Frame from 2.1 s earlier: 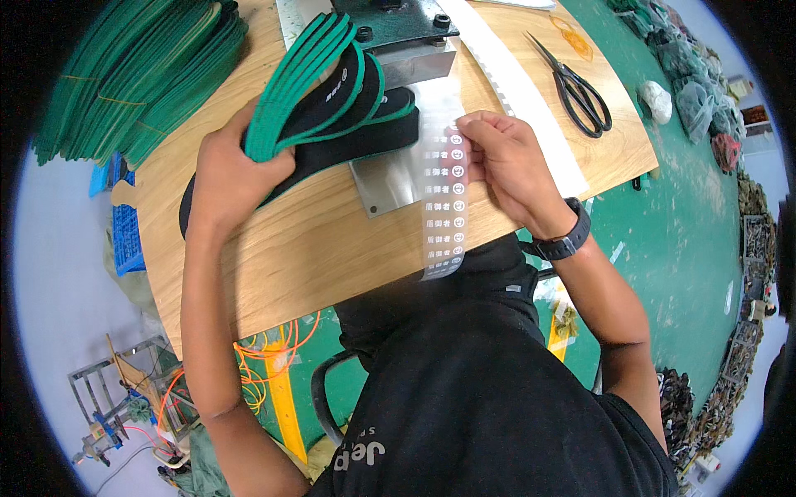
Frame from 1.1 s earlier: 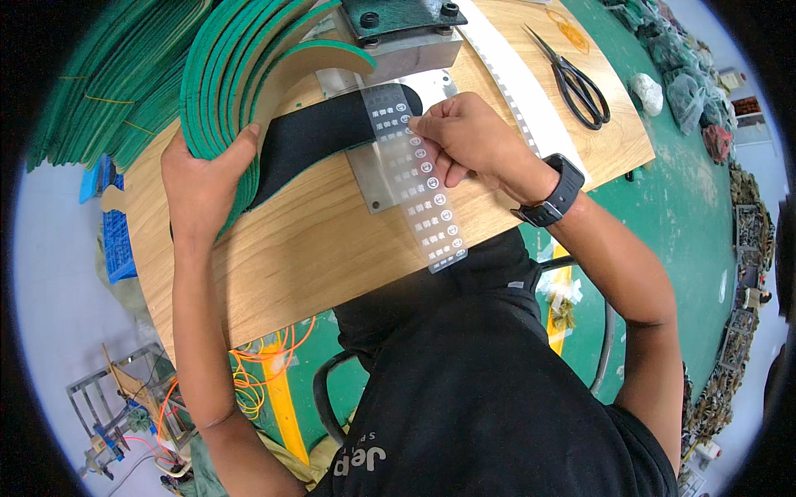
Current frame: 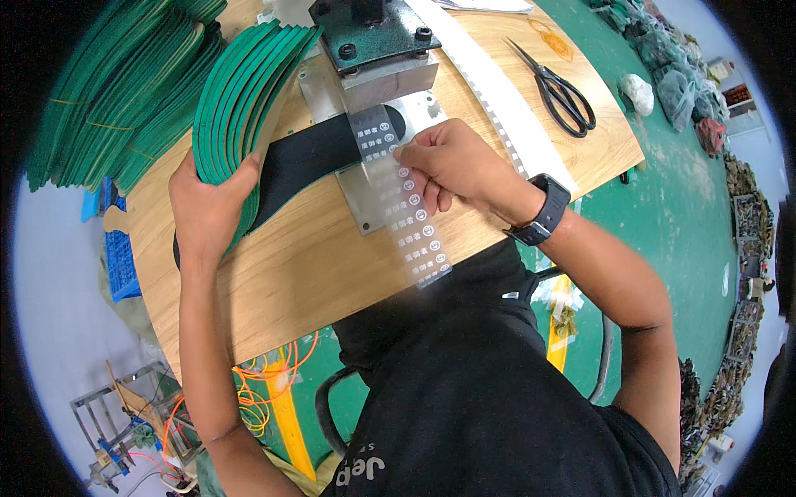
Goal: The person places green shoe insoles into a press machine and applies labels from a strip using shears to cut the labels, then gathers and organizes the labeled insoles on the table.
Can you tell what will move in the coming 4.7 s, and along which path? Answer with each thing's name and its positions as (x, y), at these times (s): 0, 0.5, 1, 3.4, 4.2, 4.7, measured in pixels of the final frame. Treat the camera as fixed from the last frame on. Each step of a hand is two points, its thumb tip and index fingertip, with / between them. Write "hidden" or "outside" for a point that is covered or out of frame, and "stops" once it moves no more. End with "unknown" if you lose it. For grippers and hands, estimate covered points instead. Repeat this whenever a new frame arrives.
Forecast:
stack of green and black insoles: (261, 134) (275, 137) (253, 176) (600, 90) stops
stack of green and black insoles: hidden hidden hidden hidden (298, 284) (214, 279)
clear label strip: (404, 201) (404, 200) (464, 121) stops
left hand: (253, 158)/(239, 150) (268, 163)/(250, 134) (244, 228)/(218, 181) unknown
right hand: (397, 152)/(410, 178) (396, 156)/(406, 177) (484, 44)/(491, 33) (529, 145)/(553, 88) (445, 391)/(433, 383) (452, 307)/(397, 270)

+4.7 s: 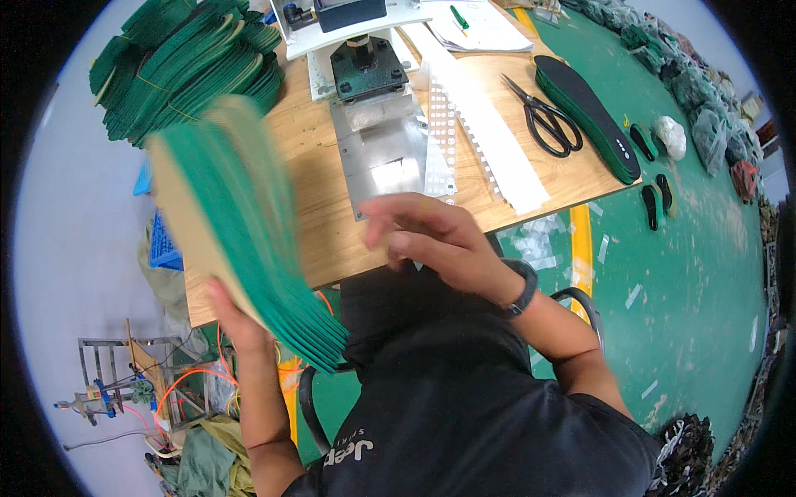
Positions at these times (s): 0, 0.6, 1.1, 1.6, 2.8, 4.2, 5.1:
stack of green and black insoles: (243, 230) (242, 261) (283, 241) (314, 216) (331, 219) (332, 228) (328, 162)
left hand: (204, 285)/(227, 242) (161, 287)/(164, 228) (261, 277)/(224, 226) (277, 256)/(249, 217) (272, 269)/(241, 229) (277, 277)/(229, 203) (276, 208)/(244, 143)
right hand: (385, 253)/(351, 223) (279, 285)/(261, 227) (362, 244)/(337, 193) (396, 225)/(384, 172) (412, 231)/(396, 159) (422, 231)/(414, 170) (394, 151)/(408, 116)

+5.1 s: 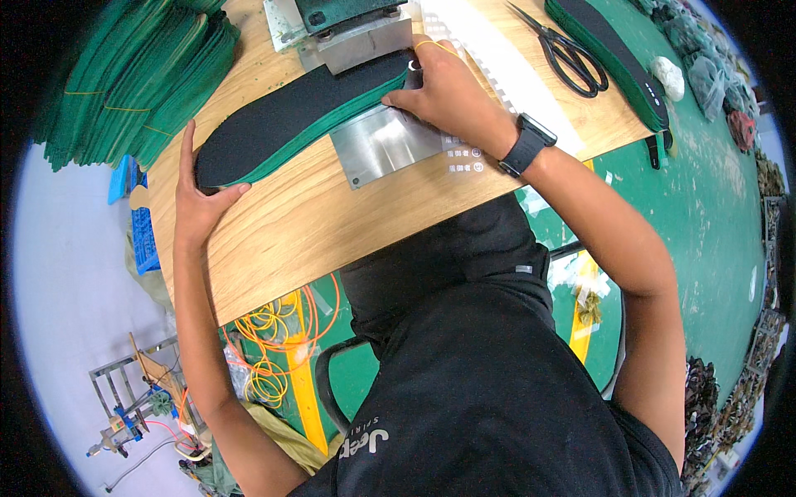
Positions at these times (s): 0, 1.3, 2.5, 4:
clear label strip: (463, 152) (401, 263) (422, 224) (404, 229)
black shears: (563, 52) (567, 45) (509, 243) (562, 59)
left hand: (250, 188)/(197, 121) (421, 175)/(429, 179) (428, 197)/(432, 201) (384, 211)/(412, 201)
right hand: (388, 94)/(400, 51) (577, 73)/(586, 55) (539, 315)/(487, 223) (436, 262)/(432, 230)

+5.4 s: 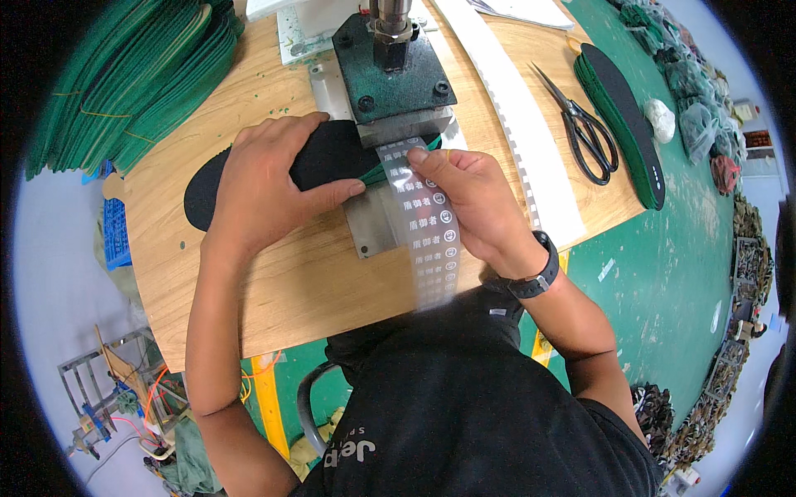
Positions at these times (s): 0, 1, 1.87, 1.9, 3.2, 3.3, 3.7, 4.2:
stack of green and black insoles: (311, 159) (303, 148) (317, 154) (316, 153) (312, 151) (313, 150) (294, 145) (312, 146)
clear label strip: (427, 221) (425, 215) (421, 223) (420, 222) (452, 235) (469, 232) (426, 220) (426, 232)
left hand: (339, 187)/(323, 119) (268, 169)/(266, 168) (344, 190)/(326, 110) (344, 188)/(326, 110) (327, 170)/(310, 114) (304, 151)/(298, 109) (261, 141)/(271, 122) (303, 161)/(293, 127)
right hand: (417, 154)/(408, 179) (424, 166)/(416, 187) (456, 131)/(419, 180) (461, 129)/(418, 179) (478, 160)/(458, 174) (497, 151)/(474, 160) (424, 155)/(419, 183) (421, 148)/(412, 182)

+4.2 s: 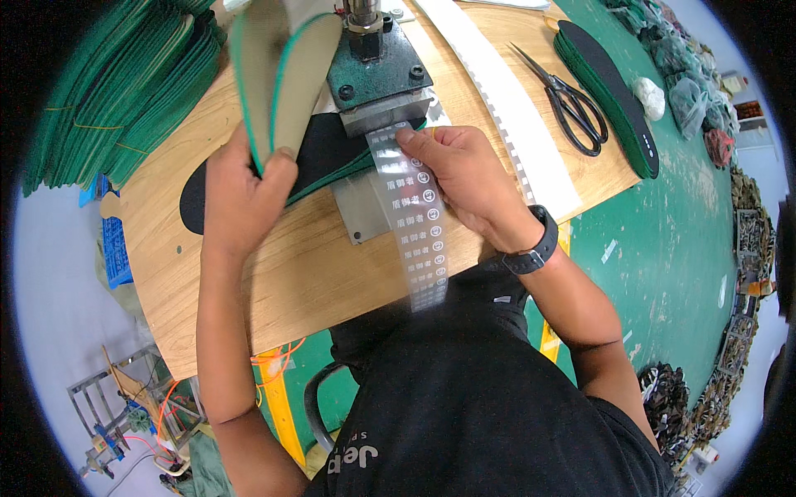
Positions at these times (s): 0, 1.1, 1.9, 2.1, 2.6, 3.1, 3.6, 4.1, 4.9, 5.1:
stack of green and black insoles: (296, 139) (258, 138) (300, 140) (293, 138) (256, 134) (301, 139) (253, 140) (250, 136) (254, 138) (236, 139)
clear label strip: (417, 214) (403, 210) (412, 210) (449, 201) (411, 205) (406, 217) (407, 206) (414, 211) (412, 205) (408, 201)
left hand: (288, 154)/(277, 123) (240, 124)/(251, 122) (318, 173)/(290, 103) (295, 158)/(283, 126) (243, 142)/(249, 132) (321, 181)/(290, 104) (241, 154)/(244, 132) (255, 151)/(253, 131) (258, 155)/(256, 124) (235, 154)/(230, 125)
right hand: (403, 131)/(398, 165) (402, 141)/(401, 173) (408, 137)/(406, 171) (461, 127)/(445, 148) (398, 141)/(403, 170) (401, 135)/(406, 172) (404, 136)/(409, 168) (395, 139)/(405, 172) (410, 142)/(413, 169) (395, 146)/(405, 176)

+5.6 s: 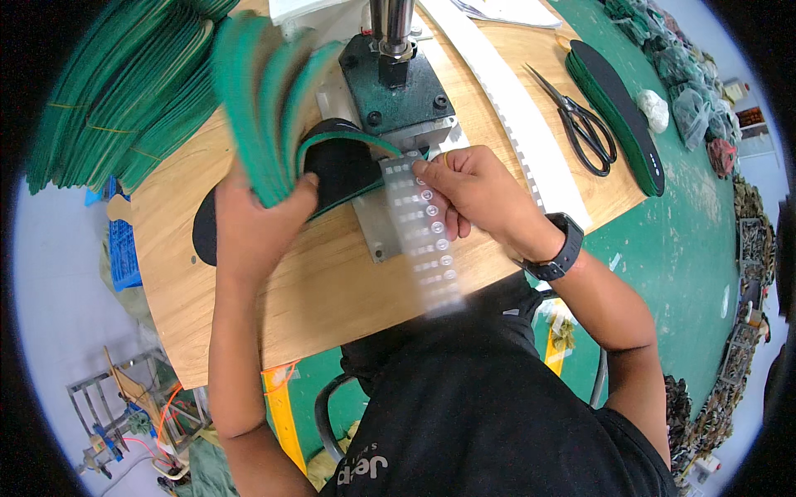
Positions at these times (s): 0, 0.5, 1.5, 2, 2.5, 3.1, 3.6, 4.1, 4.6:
stack of green and black insoles: (292, 152) (302, 154) (316, 156) (304, 157) (263, 158) (249, 166) (262, 169) (275, 162) (309, 165)
clear label strip: (420, 232) (440, 213) (420, 229) (446, 211) (411, 208) (411, 216) (412, 227) (409, 215) (414, 224)
left hand: (315, 185)/(282, 126) (314, 183)/(298, 143) (324, 192)/(293, 130) (316, 187)/(297, 154) (266, 181)/(258, 165) (259, 184)/(250, 165) (276, 188)/(264, 176) (277, 181)/(262, 170) (318, 200)/(280, 126)
right hand: (418, 166)/(430, 201) (456, 152)/(460, 182) (415, 168)/(432, 200) (462, 159)/(464, 186) (420, 149)/(424, 179) (411, 169)/(428, 200) (407, 171)/(423, 203) (412, 173)/(431, 204) (411, 180)/(427, 206)

